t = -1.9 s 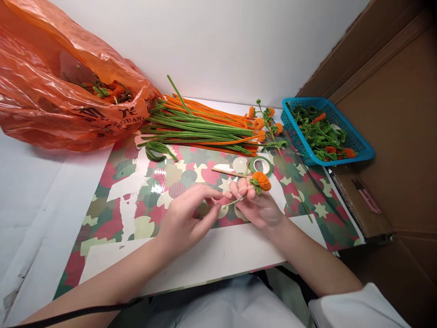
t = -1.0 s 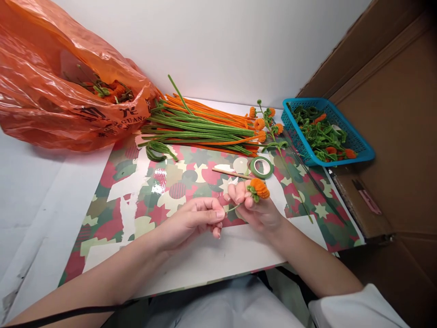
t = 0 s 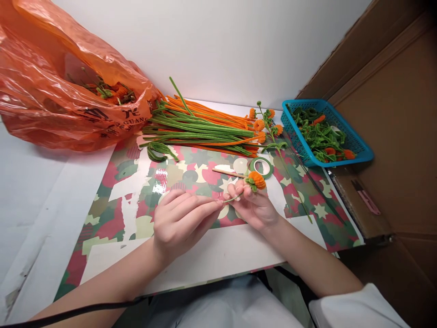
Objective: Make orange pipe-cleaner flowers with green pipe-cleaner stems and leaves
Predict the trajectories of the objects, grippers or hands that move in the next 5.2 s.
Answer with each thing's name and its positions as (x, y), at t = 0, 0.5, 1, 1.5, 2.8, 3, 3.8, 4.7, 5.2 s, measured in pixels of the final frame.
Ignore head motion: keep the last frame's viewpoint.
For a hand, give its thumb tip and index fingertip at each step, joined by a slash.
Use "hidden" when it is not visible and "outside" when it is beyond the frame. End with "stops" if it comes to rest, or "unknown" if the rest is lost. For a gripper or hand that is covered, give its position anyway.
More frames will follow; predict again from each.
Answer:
orange pipe-cleaner flower with green stem: (255, 181) (252, 186) (253, 187) (254, 185) (255, 181) (254, 183) (104, 82) hidden hidden
left hand: (217, 205)/(222, 210) (212, 197)/(216, 203) (225, 206)/(220, 222) (231, 211)/(225, 225) (228, 208)/(225, 216) (231, 206)/(225, 218) (54, 90)/(72, 114) (91, 42)/(75, 17) (157, 147)/(163, 143)
right hand: (245, 189)/(241, 195) (243, 194)/(237, 197) (240, 195)/(242, 201) (242, 194)/(244, 199) (246, 189)/(245, 195) (244, 192)/(245, 196) (239, 185)/(221, 174) (240, 174)/(229, 172) (259, 165)/(250, 164)

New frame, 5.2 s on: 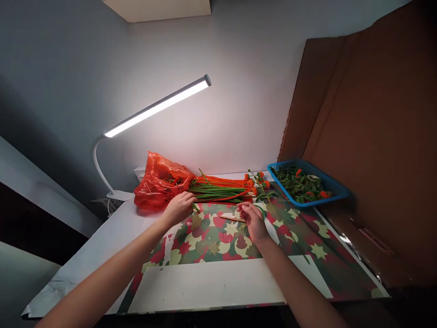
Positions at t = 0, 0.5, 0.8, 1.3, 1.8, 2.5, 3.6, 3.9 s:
left hand: (190, 204)/(194, 201) (191, 213)/(192, 210) (191, 217)/(193, 213) (188, 215)/(189, 211) (191, 215)/(193, 212) (191, 215)/(194, 213) (220, 214)/(225, 202) (217, 201)/(214, 186)
right hand: (242, 206)/(239, 207) (234, 215)/(231, 216) (228, 224)/(226, 225) (240, 224)/(238, 223) (237, 220)/(235, 216) (224, 207)/(225, 202) (226, 185)/(226, 188) (223, 192)/(228, 196)

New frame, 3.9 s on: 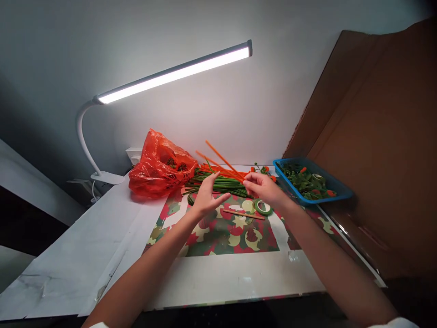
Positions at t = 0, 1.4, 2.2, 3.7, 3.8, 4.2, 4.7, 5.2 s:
orange pipe cleaner: (217, 166) (183, 222) (184, 233) (186, 230) (186, 228) (188, 222) (189, 219) (190, 218)
orange pipe cleaner: (227, 164) (276, 232) (267, 231) (267, 230) (267, 230) (270, 228) stops
left hand: (230, 192)/(224, 176) (222, 208)/(229, 208) (228, 220)/(228, 227) (226, 221)/(226, 227) (226, 220)/(225, 227) (226, 222)/(225, 228) (228, 225)/(226, 229) (229, 225)/(225, 230)
right hand: (240, 182)/(244, 187) (236, 212)/(230, 207) (232, 222)/(226, 223) (233, 224)/(228, 225) (233, 224)/(228, 226) (235, 219)/(233, 228) stops

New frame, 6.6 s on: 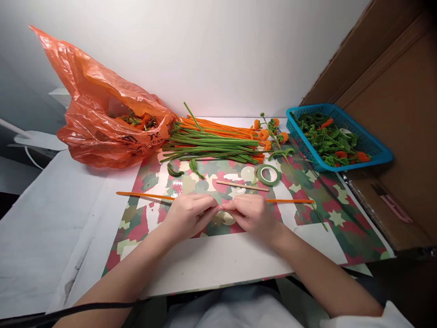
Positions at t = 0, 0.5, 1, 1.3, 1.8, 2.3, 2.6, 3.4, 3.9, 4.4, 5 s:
orange pipe cleaner: (167, 199) (169, 197) (168, 197) (168, 197) (168, 197) (169, 199) (169, 202) (164, 196) (167, 197) (164, 210) (168, 200)
orange pipe cleaner: (273, 201) (272, 205) (274, 206) (274, 208) (274, 210) (276, 211) (275, 207) (275, 209) (275, 209) (272, 206) (272, 206)
left hand: (217, 205)/(212, 214) (218, 207)/(211, 215) (219, 209)/(214, 216) (221, 210)/(211, 218) (220, 209)/(216, 212) (220, 207)/(214, 216) (220, 205)/(212, 220) (217, 207)/(217, 208) (214, 205)/(217, 208) (217, 213)/(210, 224) (213, 210)/(213, 219)
right hand: (226, 208)/(223, 215) (232, 210)/(226, 211) (224, 208)/(230, 220) (224, 206)/(229, 226) (224, 206)/(219, 212) (227, 206)/(221, 211) (230, 208)/(221, 213) (228, 205)/(223, 210) (228, 204)/(224, 210) (230, 209)/(221, 215) (226, 212)/(229, 219)

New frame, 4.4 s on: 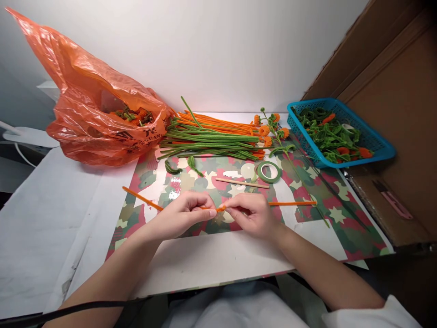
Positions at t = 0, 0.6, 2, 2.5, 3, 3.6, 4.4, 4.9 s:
orange pipe cleaner: (161, 209) (165, 198) (156, 213) (163, 199) (163, 194) (166, 195) (165, 198) (161, 198)
orange pipe cleaner: (273, 204) (273, 204) (271, 192) stops
left hand: (216, 211)/(209, 223) (212, 208)/(212, 217) (218, 217)/(205, 226) (203, 211)/(215, 217) (212, 211)/(216, 214) (214, 212)/(211, 217) (212, 209)/(210, 217) (209, 212)/(214, 213)
right hand: (229, 207)/(220, 213) (225, 210)/(229, 217) (234, 211)/(222, 215) (231, 209)/(222, 213) (228, 209)/(220, 212) (230, 206)/(222, 210) stops

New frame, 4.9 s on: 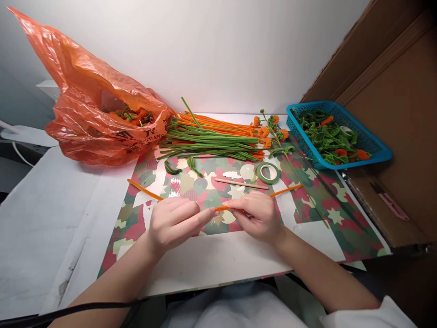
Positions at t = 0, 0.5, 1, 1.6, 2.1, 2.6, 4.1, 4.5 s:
orange pipe cleaner: (161, 199) (160, 197) (164, 196) (160, 208) (162, 195) (163, 195) (159, 197) (160, 200)
left hand: (208, 213)/(213, 213) (203, 207)/(211, 210) (209, 207)/(211, 209) (214, 207)/(200, 219) (210, 208)/(210, 215) (212, 208)/(212, 214) (209, 202)/(214, 203) (211, 200)/(211, 203)
right hand: (232, 205)/(223, 208) (230, 206)/(223, 208) (230, 205)/(224, 207) (233, 211)/(222, 213) (223, 208)/(225, 217) (222, 212)/(226, 216) (226, 205)/(229, 209) (228, 203)/(229, 208)

